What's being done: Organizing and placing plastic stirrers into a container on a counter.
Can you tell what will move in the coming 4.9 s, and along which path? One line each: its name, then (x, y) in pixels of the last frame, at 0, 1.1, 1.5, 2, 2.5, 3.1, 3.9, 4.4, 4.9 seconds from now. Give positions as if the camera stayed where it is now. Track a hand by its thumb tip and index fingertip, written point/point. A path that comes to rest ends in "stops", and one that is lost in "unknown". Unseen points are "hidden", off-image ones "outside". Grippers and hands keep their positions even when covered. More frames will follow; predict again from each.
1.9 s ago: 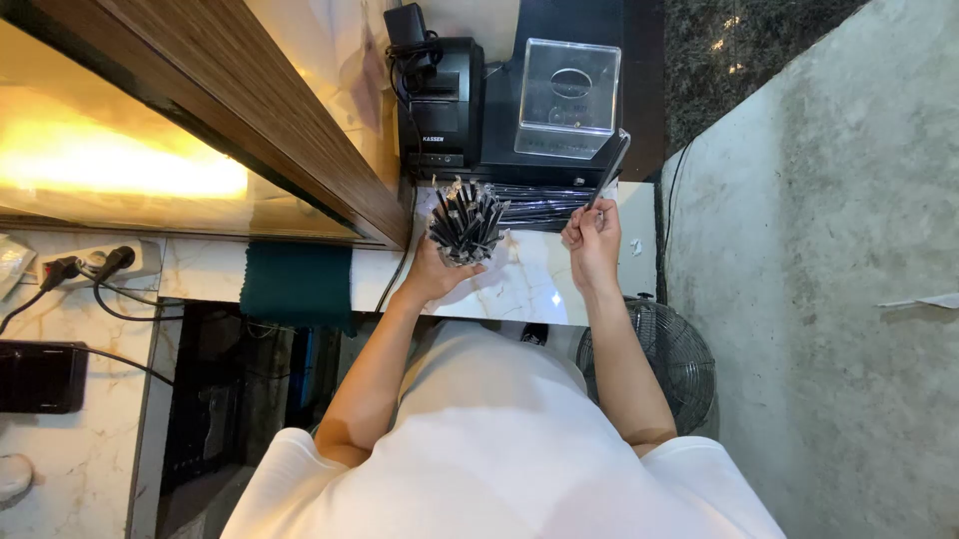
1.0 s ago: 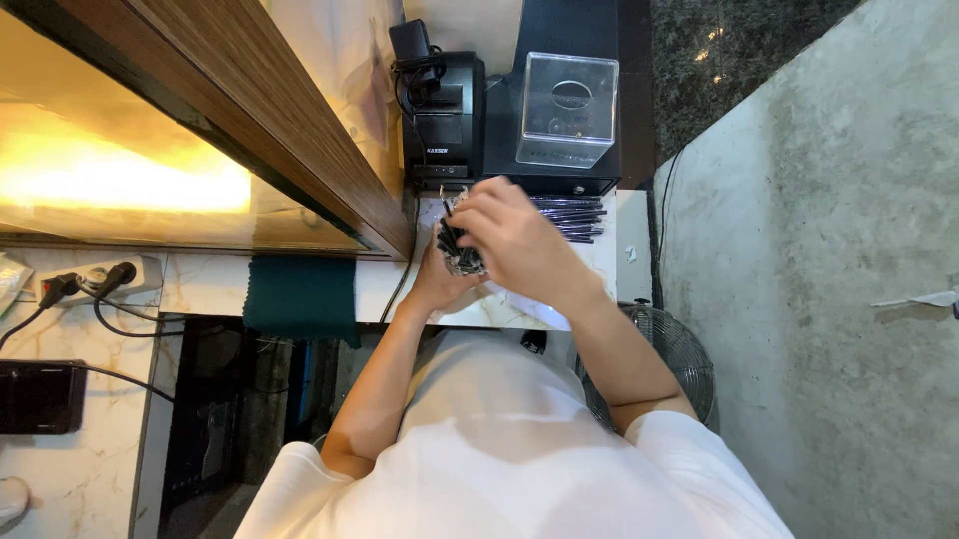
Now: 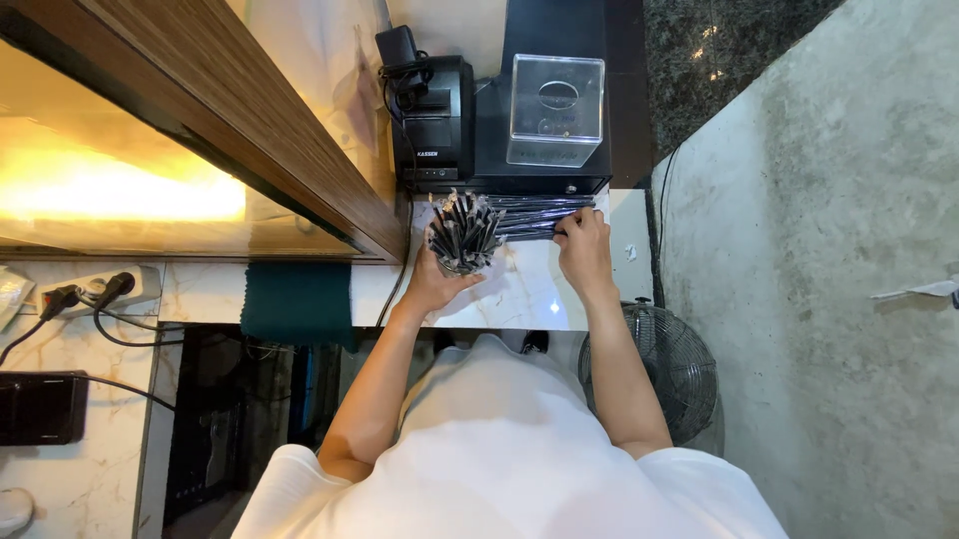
black wrapped plastic stirrer: (530, 229) (593, 183) (502, 231) hidden hidden hidden hidden hidden hidden
black wrapped plastic stirrer: hidden hidden hidden hidden (534, 231) (581, 167) (490, 240) hidden hidden
left hand: (475, 277)/(447, 223) (478, 274)/(449, 222) (474, 275)/(448, 229) (477, 277)/(448, 232) (470, 281)/(443, 238) (475, 275)/(451, 230) (476, 274)/(449, 227) (481, 274)/(461, 233) (483, 272)/(469, 249)
right hand: (556, 238)/(561, 232) (594, 214)/(592, 213) (558, 210)/(522, 222) (509, 253)/(479, 188) (565, 242)/(563, 237) (570, 223)/(575, 217) (558, 213)/(530, 220) (418, 279)/(395, 226) (562, 231)/(559, 226)

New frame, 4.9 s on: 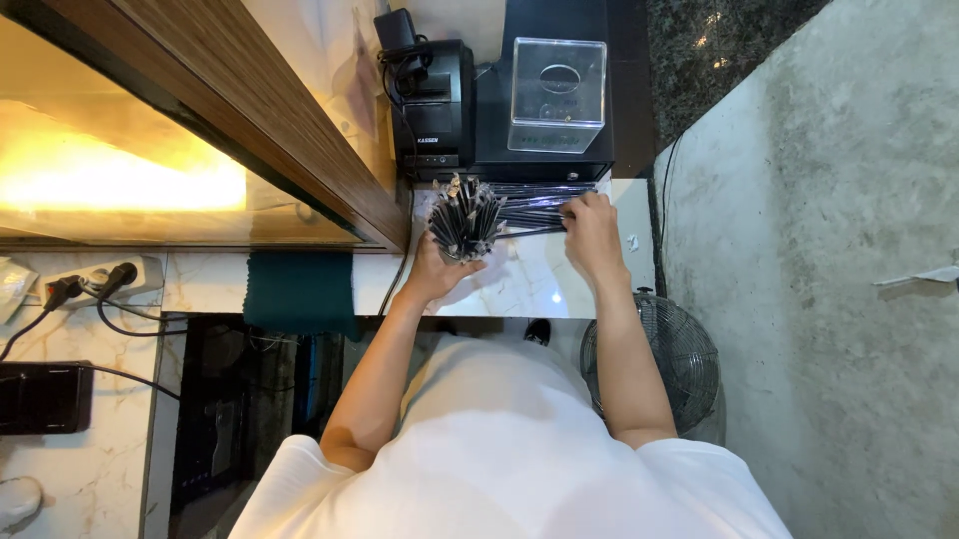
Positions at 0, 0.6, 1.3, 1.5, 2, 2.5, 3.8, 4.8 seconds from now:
black wrapped plastic stirrer: (533, 214) (549, 206) (518, 214) (502, 217) hidden hidden hidden hidden
black wrapped plastic stirrer: hidden hidden hidden hidden hidden (535, 232) (542, 217) (494, 229)
left hand: (484, 260)/(470, 237) (484, 261)/(469, 240) (483, 261)/(469, 237) (480, 261)/(465, 232) (483, 267)/(452, 211) (480, 267)/(457, 224) (482, 267)/(461, 229) (479, 268)/(453, 227)
right hand: (564, 221)/(561, 215) (575, 216)/(574, 214) (579, 193)/(570, 197) (552, 197)/(522, 202) (477, 271)/(437, 193) (562, 244)/(566, 235) (578, 235)/(574, 237) (529, 209)/(510, 226)

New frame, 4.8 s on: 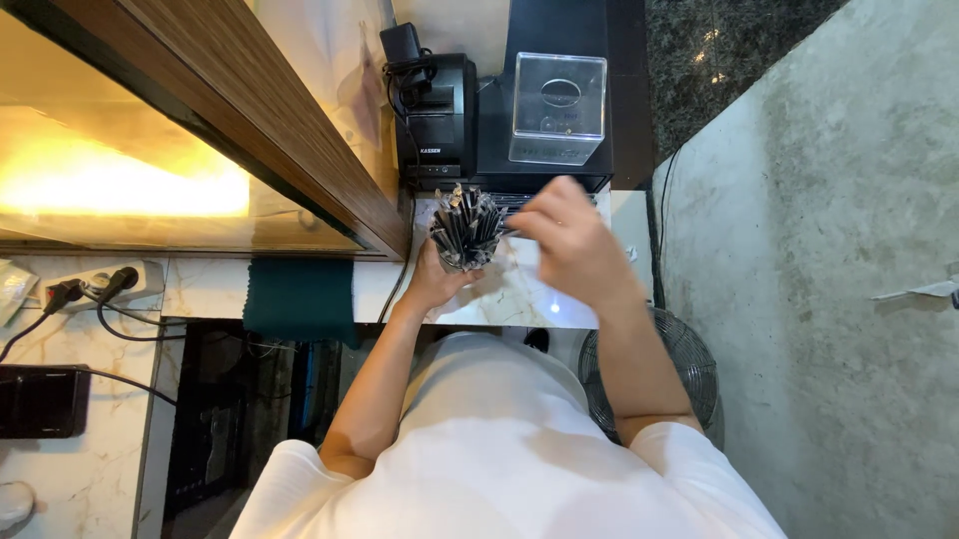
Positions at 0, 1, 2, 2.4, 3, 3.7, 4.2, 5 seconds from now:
black wrapped plastic stirrer: hidden hidden (577, 204) (580, 194) (516, 235) hidden hidden hidden
black wrapped plastic stirrer: hidden (536, 242) (539, 246) (539, 246) (539, 246) (537, 246) (536, 246) (540, 197)
right hand: (529, 216)/(510, 232) (563, 258)/(568, 254) (588, 234)/(586, 233) (580, 226)/(579, 229) (580, 225)/(590, 219) (490, 265)/(459, 185) (558, 256)/(568, 256) (595, 207)/(598, 210)

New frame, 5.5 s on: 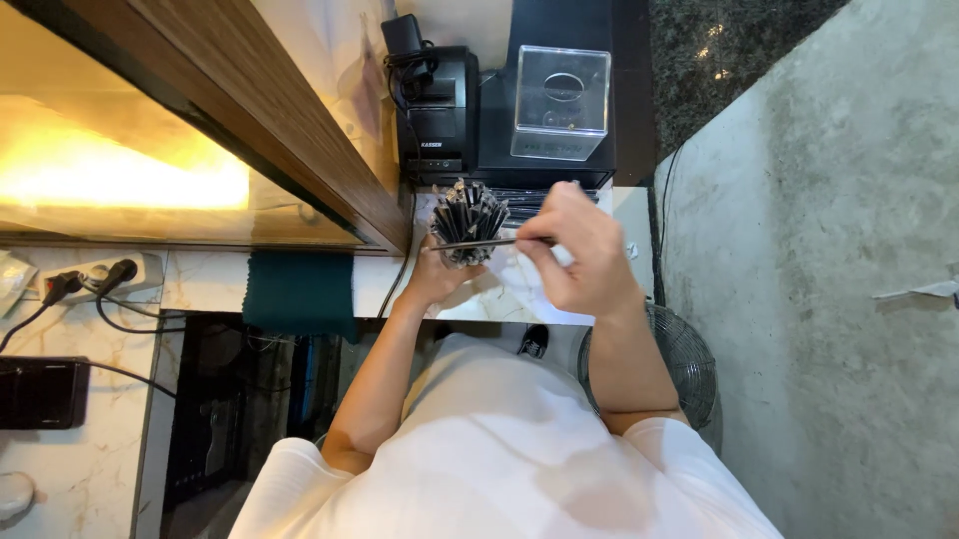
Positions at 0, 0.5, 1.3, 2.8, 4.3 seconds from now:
right hand: (513, 234)/(513, 240) (441, 224)/(430, 185) (554, 243)/(559, 242) (470, 230)/(459, 234) (563, 242)/(572, 241)

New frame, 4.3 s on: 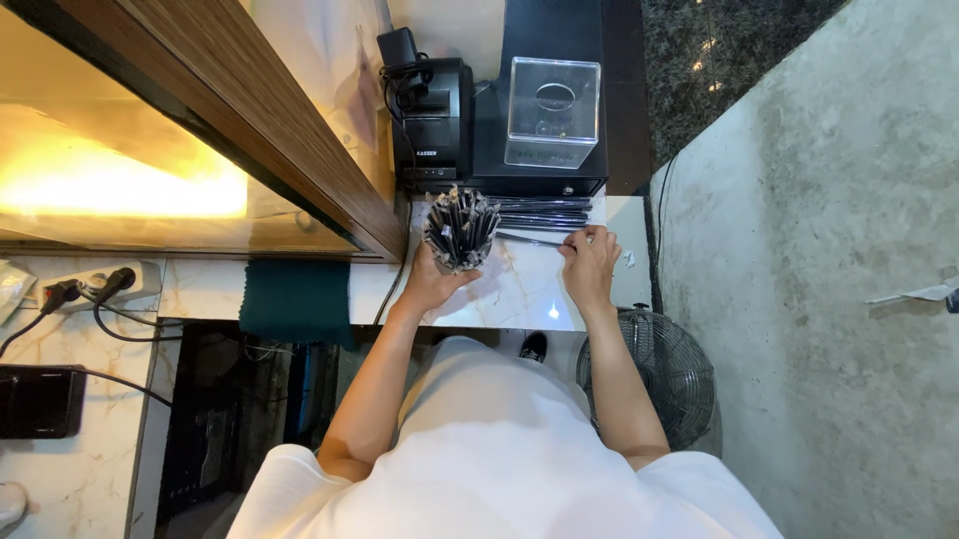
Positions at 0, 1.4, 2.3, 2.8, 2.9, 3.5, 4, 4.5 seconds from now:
black wrapped plastic stirrer: (533, 240) (476, 218) hidden hidden hidden hidden hidden hidden
black wrapped plastic stirrer: hidden (536, 249) (536, 249) (533, 245) (535, 248) (542, 206) (493, 233) hidden
right hand: (560, 248)/(569, 247) (516, 221)/(521, 238) (432, 238)/(425, 188) (560, 258)/(569, 244) (561, 264)/(571, 253) (603, 225)/(610, 224) (536, 215)/(540, 221) (424, 243)/(423, 199)

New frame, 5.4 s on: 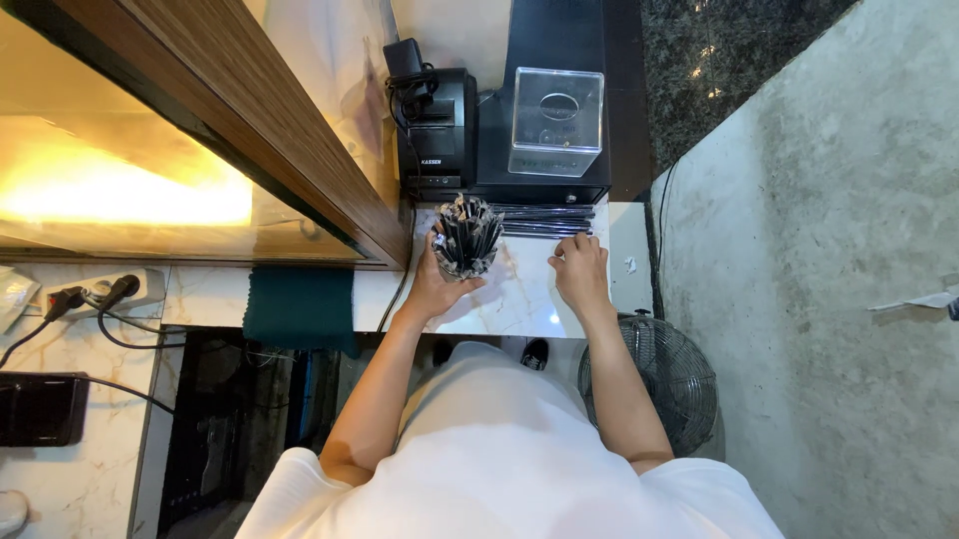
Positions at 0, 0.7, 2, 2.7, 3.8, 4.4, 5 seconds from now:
black wrapped plastic stirrer: hidden (539, 256) (539, 256) (534, 253) (491, 241) hidden hidden
left hand: (475, 285)/(446, 241) (472, 287)/(444, 242) (482, 273)/(449, 225) (477, 279)/(445, 228) (475, 281)/(440, 225) (479, 275)/(435, 215) (476, 278)/(442, 225)
right hand: (550, 261)/(559, 257) (559, 246)/(564, 251) (432, 278)/(431, 214) (564, 259)/(570, 256) (532, 231)/(545, 228) (452, 222)/(429, 178) (569, 236)/(572, 222)

